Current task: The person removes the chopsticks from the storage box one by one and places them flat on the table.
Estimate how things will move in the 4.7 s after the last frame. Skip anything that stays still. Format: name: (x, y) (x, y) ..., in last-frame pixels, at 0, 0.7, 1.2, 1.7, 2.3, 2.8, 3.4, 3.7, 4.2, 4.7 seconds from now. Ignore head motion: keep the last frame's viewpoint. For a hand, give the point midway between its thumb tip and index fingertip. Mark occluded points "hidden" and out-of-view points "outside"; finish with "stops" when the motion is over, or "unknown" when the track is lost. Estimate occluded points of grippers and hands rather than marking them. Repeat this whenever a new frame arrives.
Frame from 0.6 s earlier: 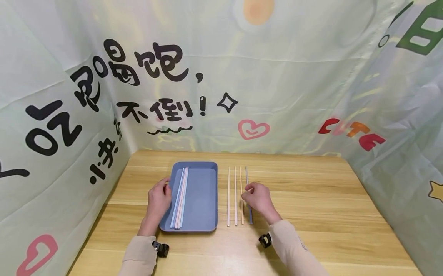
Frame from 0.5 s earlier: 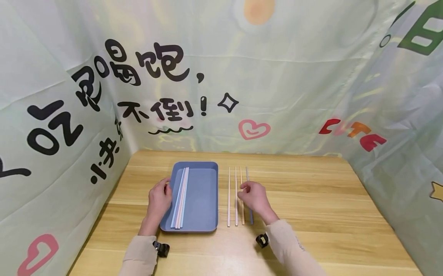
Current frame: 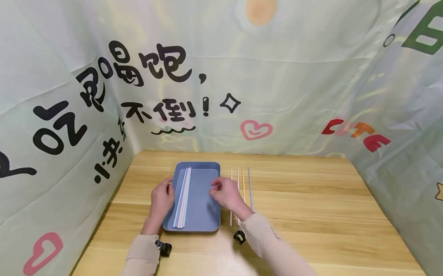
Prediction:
light blue chopstick: (188, 198) (188, 198) (188, 198) (187, 197) (188, 197) (190, 197) (192, 198) (197, 196) (213, 190) (231, 187)
right hand: (216, 190) (193, 200) (190, 203) (189, 204) (191, 204) (193, 204) (194, 205) (199, 204) (215, 197) (234, 194)

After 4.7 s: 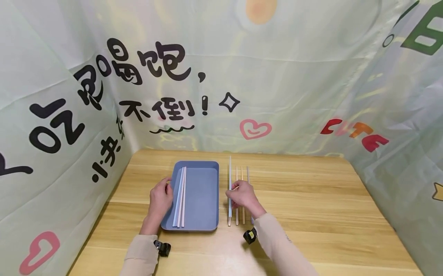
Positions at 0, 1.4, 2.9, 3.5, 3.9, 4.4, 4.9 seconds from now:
light blue chopstick: (230, 186) (259, 194) stops
right hand: (233, 194) (263, 203) (239, 192) (207, 197) (197, 201) (190, 205) (188, 206)

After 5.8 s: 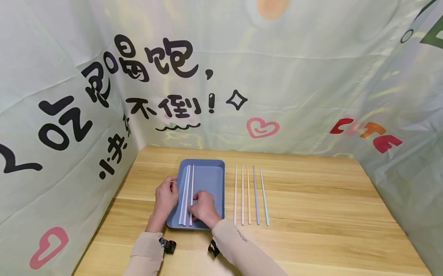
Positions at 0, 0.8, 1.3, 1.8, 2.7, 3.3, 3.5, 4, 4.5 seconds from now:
pale pink chopstick: (192, 195) (200, 192) (219, 186) (246, 185) (271, 193) stops
right hand: (194, 206) (202, 204) (223, 196) (250, 196) (276, 204) (280, 207) (280, 206) (264, 193) (228, 186)

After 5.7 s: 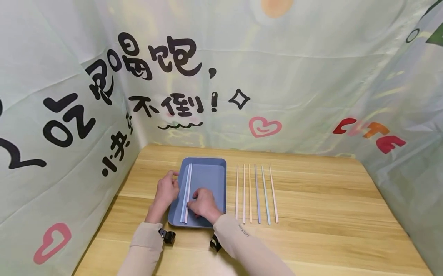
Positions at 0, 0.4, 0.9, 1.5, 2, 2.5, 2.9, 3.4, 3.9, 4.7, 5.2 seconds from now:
pale pink chopstick: (188, 193) (189, 193) (192, 194) (195, 195) (205, 189) (238, 184) (260, 185) (278, 190) (285, 193) stops
right hand: (194, 203) (193, 203) (196, 203) (196, 205) (209, 197) (241, 192) (264, 194) (283, 199) (291, 202) (288, 198) (262, 184)

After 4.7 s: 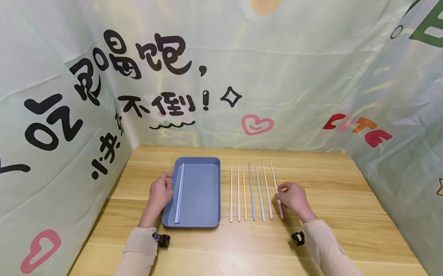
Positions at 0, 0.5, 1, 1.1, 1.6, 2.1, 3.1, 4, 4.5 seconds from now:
blue chopstick: (181, 193) (181, 193) (181, 193) (181, 193) (181, 193) (181, 193) (185, 193) (198, 187) (230, 185)
right hand: (281, 194) (255, 182) (222, 182) (215, 184) (190, 193) (184, 199) (188, 201) (202, 196) (233, 189)

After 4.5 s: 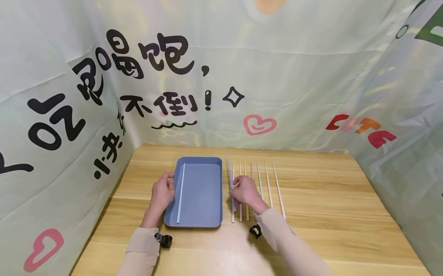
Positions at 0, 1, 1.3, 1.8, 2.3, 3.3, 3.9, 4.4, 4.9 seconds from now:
blue chopstick: (232, 186) (284, 190) stops
right hand: (235, 190) (289, 197) (294, 199) (292, 194) (254, 180) (201, 194) (188, 201) (184, 204) (187, 205)

